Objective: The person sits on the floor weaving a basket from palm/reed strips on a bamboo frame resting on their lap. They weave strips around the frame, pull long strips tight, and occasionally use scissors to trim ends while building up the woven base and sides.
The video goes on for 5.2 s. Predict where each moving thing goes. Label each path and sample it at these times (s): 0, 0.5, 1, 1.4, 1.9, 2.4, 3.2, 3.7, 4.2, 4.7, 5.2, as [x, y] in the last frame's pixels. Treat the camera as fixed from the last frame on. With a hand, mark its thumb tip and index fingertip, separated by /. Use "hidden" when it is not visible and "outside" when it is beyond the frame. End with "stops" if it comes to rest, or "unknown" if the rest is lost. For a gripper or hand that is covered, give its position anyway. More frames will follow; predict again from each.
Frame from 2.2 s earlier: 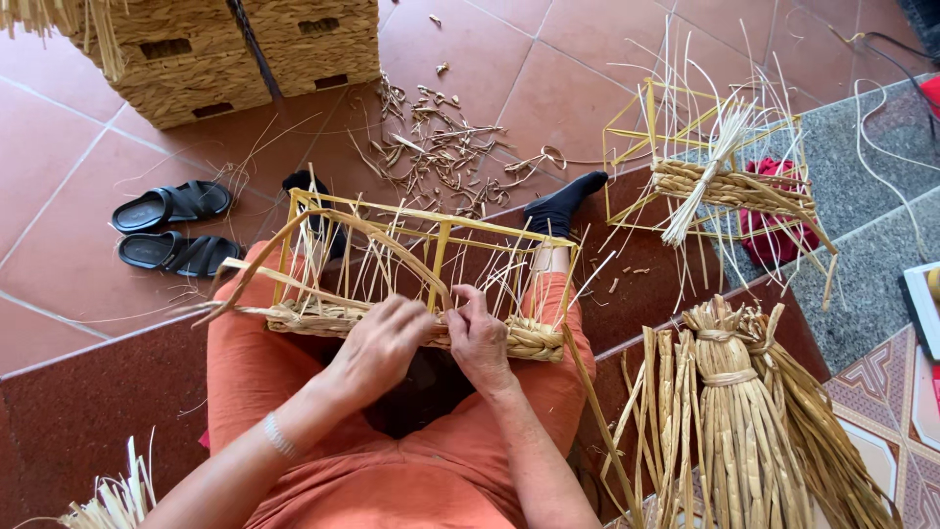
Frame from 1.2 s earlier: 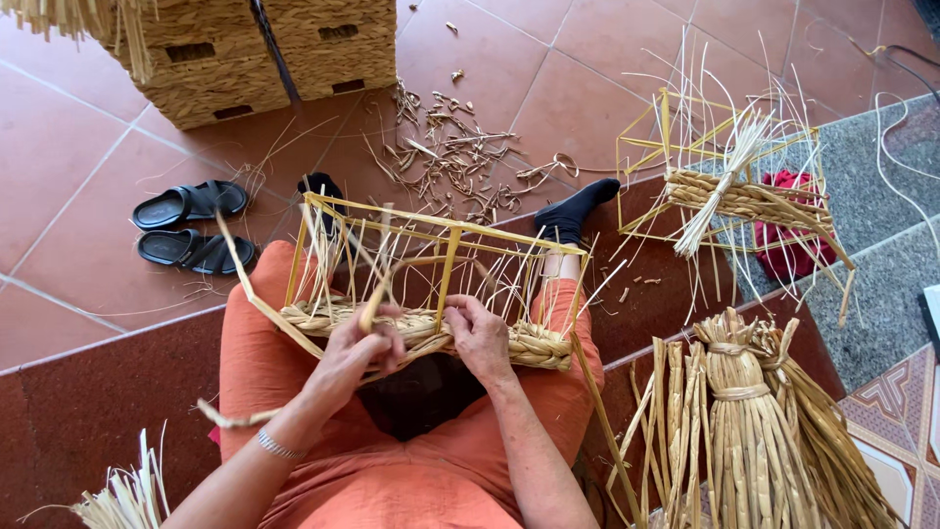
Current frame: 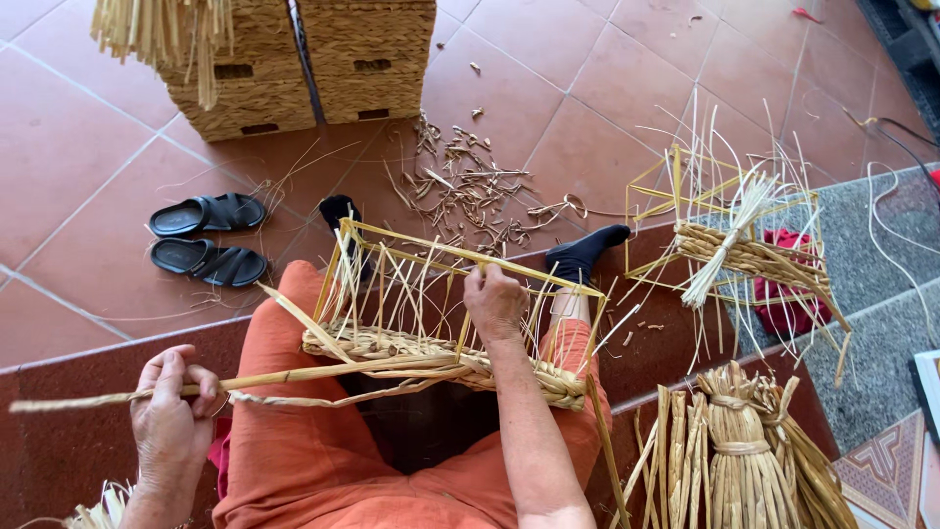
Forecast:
partly woven basket on yellow frame: [458, 317] [461, 313] [455, 320] [450, 320] [445, 322] [448, 318] [449, 321] [450, 321] [444, 325] [430, 326] [449, 320]
long tan reed strip: [242, 382] [260, 358] [311, 371] [292, 364] [311, 355] [372, 306] [332, 319] [317, 327] [323, 387] [288, 337] [252, 351]
left hand: [169, 341]/[189, 338] [149, 333]/[183, 330] [399, 412]/[405, 367] [402, 378]/[403, 361] [286, 345]/[277, 347] [430, 359]/[419, 360] [424, 408]/[432, 371] [391, 352]/[394, 341] [320, 397]/[295, 396] [317, 417]/[317, 382] [316, 345]/[311, 337]
right hand: [477, 265]/[481, 269] [474, 271]/[484, 288] [462, 352]/[453, 335] [441, 383]/[437, 359] [437, 363]/[440, 353] [444, 356]/[444, 351] [434, 356]/[436, 348] [436, 355]/[444, 357] [431, 349]/[439, 341] [419, 347]/[415, 342] [423, 368]/[419, 348]

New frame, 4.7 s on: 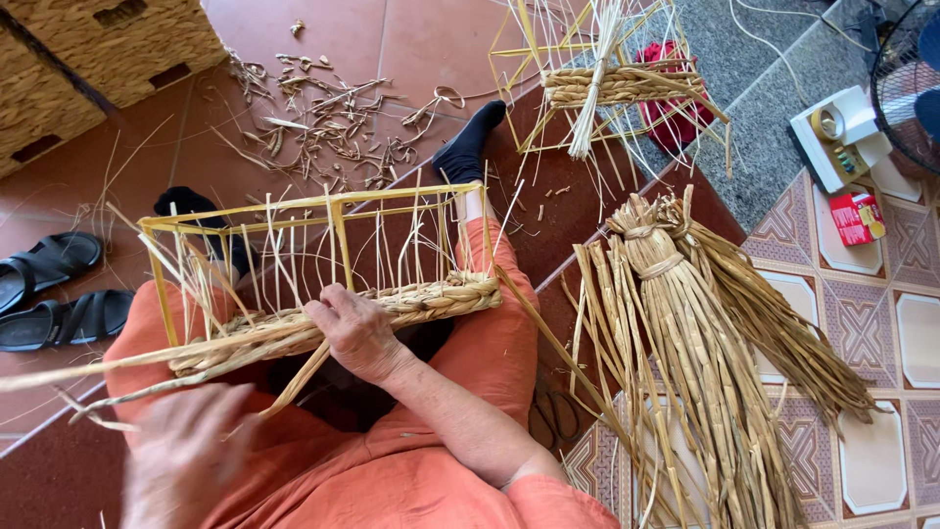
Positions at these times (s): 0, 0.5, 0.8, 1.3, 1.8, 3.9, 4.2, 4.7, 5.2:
partly woven basket on yellow frame: [323, 279] [334, 265] [336, 260] [338, 261] [343, 258] stops
long tan reed strip: [162, 357] [112, 391] [217, 278] [217, 309] [105, 315] [33, 447] [114, 356] [144, 366] [163, 359]
left hand: [243, 416]/[224, 385] [190, 352]/[179, 348] [287, 308]/[284, 301] [253, 283]/[287, 287] [274, 324]/[269, 304] outside [261, 320]/[257, 305] [331, 307]/[329, 299] [295, 376]/[271, 345]
right hand: [321, 304]/[314, 302] [330, 323]/[316, 306] [335, 305]/[332, 296] [327, 299]/[329, 291] [317, 313]/[318, 303] [332, 303]/[325, 286] [339, 302]/[341, 296] [349, 309]/[350, 304] [334, 290]/[325, 270]

